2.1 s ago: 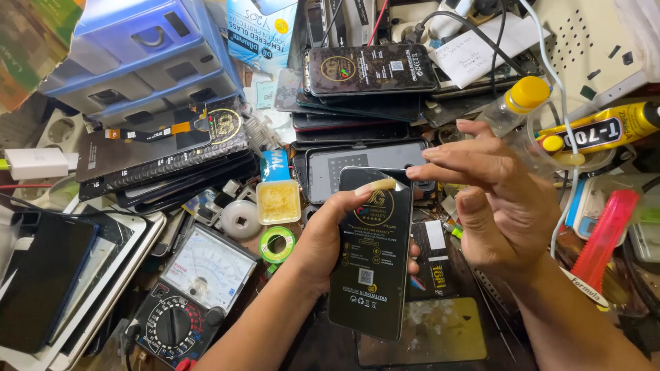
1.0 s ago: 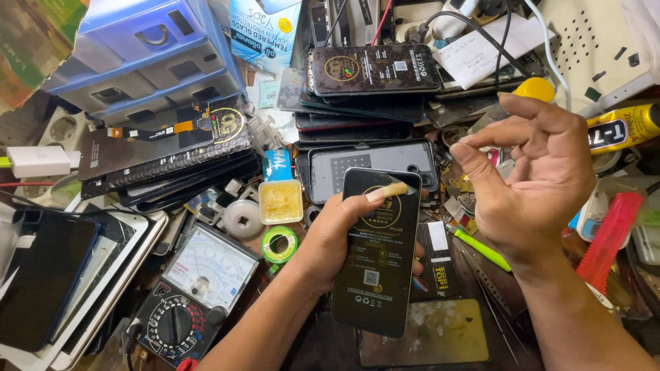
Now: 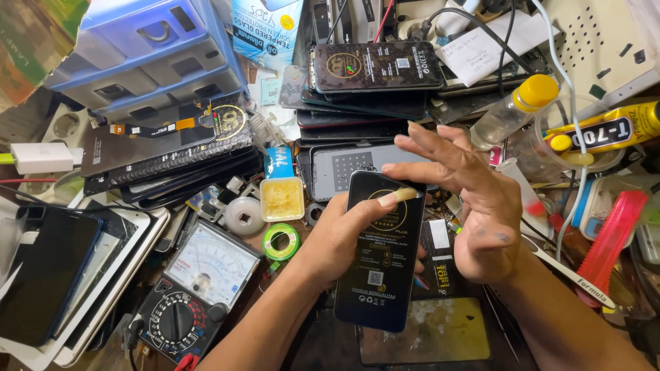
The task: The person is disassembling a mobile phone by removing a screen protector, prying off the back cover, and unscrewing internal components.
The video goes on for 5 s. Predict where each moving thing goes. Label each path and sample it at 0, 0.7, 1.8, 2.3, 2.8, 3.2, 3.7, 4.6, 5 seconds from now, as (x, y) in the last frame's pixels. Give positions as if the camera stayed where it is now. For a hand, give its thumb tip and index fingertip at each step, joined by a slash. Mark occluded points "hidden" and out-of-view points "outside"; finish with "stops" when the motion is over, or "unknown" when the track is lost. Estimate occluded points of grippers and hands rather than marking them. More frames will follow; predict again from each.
smartphone with printed black screen film and exposed battery: (379, 251) (372, 237) (376, 232) (382, 239) (380, 235) (365, 224) stops
left hand: (393, 202)/(413, 226) (361, 182)/(407, 170) (365, 178)/(389, 169) (408, 214)/(416, 202) (382, 188)/(404, 186) (342, 176)/(374, 170) (347, 178)/(385, 184) (347, 176)/(394, 174) (341, 172)/(387, 171)
right hand: (508, 240)/(413, 135) (444, 155)/(477, 140) (400, 189)/(434, 158) (415, 183)/(439, 145) (487, 180)/(459, 140) (412, 208)/(414, 174) (420, 215)/(414, 155) (423, 165)/(493, 110) (454, 187)/(441, 162)

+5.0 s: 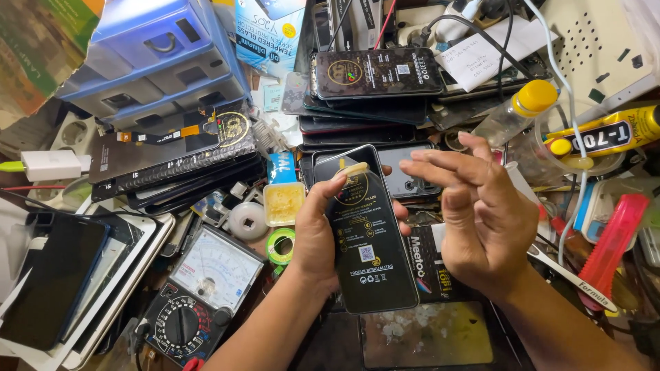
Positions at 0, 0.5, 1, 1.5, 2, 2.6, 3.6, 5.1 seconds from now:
left hand: (342, 177)/(387, 174) (347, 183)/(389, 197) (345, 180)/(378, 180) (351, 183)/(386, 190) (365, 186)/(399, 207) (360, 182)/(394, 198) (361, 184)/(394, 201) (351, 184)/(389, 197)
right hand: (451, 191)/(439, 167) (414, 230)/(413, 142) (426, 244)/(431, 130) (432, 239)/(437, 119) (423, 241)/(438, 111) (410, 246)/(426, 115) (423, 241)/(441, 113) (430, 249)/(435, 120)

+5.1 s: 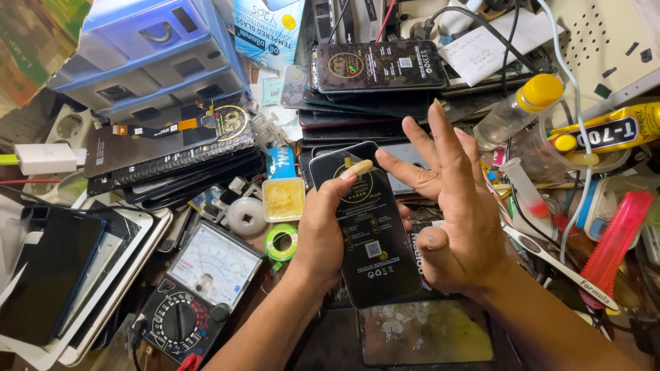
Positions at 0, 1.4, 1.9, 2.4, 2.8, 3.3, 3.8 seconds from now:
left hand: (350, 177)/(389, 190) (346, 173)/(396, 176) (344, 172)/(390, 182) (348, 176)/(397, 198) (350, 175)/(385, 181) stops
right hand: (430, 241)/(438, 111) (431, 160)/(447, 143) (428, 181)/(433, 164) (417, 185)/(412, 149) (422, 183)/(416, 135) (424, 180)/(420, 118) (428, 187)/(424, 115)

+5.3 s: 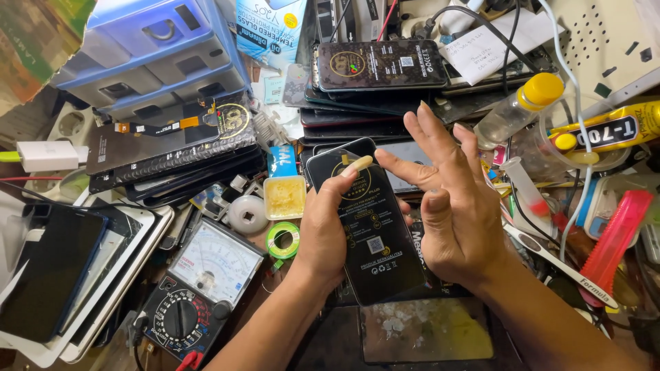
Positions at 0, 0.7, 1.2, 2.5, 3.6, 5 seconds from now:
smartphone with printed black screen film and exposed battery: (368, 221) (368, 226) (374, 223) (363, 204) (368, 198) (374, 202)
left hand: (352, 171)/(389, 191) (347, 170)/(394, 172) (352, 168)/(365, 138) (331, 163)/(368, 161) (271, 201)/(307, 171) (260, 213)/(304, 167)
right hand: (432, 197)/(423, 110) (423, 150)/(465, 117) (384, 197)/(429, 124) (428, 164)/(417, 149) (386, 223)/(369, 201) (393, 225)/(372, 210)

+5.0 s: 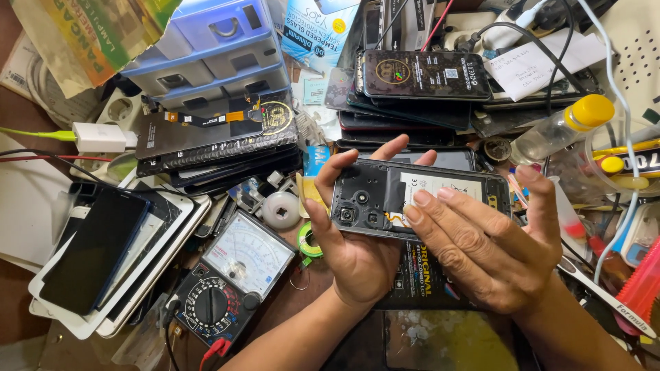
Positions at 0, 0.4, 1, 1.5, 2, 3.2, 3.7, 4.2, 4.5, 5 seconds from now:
smartphone with printed black screen film and exposed battery: (421, 202) (404, 190) (440, 176) (424, 202) (443, 237) (430, 238) (430, 238) (428, 234) (432, 231) (433, 245)
left hand: (310, 203)/(354, 163) (291, 195)/(336, 159) (367, 165)/(370, 138) (367, 163)/(383, 146) (411, 183)/(431, 169) (398, 173)/(422, 162) (398, 174)/(421, 162) (396, 172)/(419, 161) (395, 176)/(418, 160) (423, 194)/(425, 182)
right hand: (435, 226)/(415, 210) (447, 230)/(427, 197) (478, 173)/(475, 174) (473, 183)/(465, 193) (473, 174)/(476, 163) (454, 188)/(453, 191) (456, 185)/(455, 187) (465, 185)/(478, 146) (454, 191)/(464, 157) (469, 192)/(470, 187)

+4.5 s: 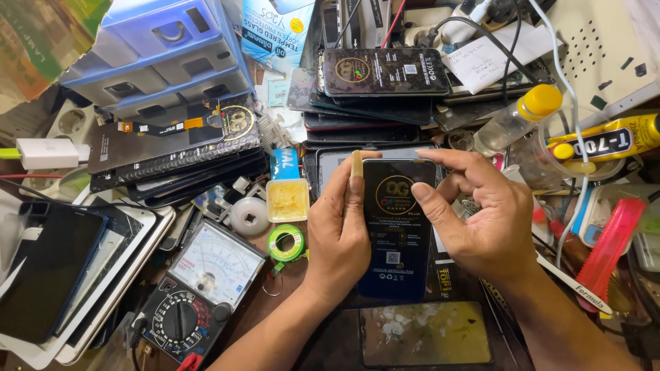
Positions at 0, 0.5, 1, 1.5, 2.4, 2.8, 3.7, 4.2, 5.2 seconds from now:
smartphone with printed black screen film and exposed battery: (397, 229) (399, 243) (398, 247) (354, 188) (364, 187) (370, 196) (365, 213) (360, 211) (349, 203)
left hand: (356, 177)/(379, 159) (385, 193)/(387, 181) (384, 192)/(388, 180) (275, 168)/(288, 172) (335, 176)/(309, 163) (329, 176)/(304, 154) (301, 194)/(306, 154) (293, 184)/(311, 166) (278, 206)/(284, 171)
right hand: (418, 188)/(425, 153) (431, 188)/(433, 183) (429, 190)/(432, 188) (397, 208)/(394, 199) (419, 209)/(409, 187) (431, 220)/(430, 194) (441, 215)/(427, 219) (439, 212)/(435, 204) (413, 221)/(399, 199)

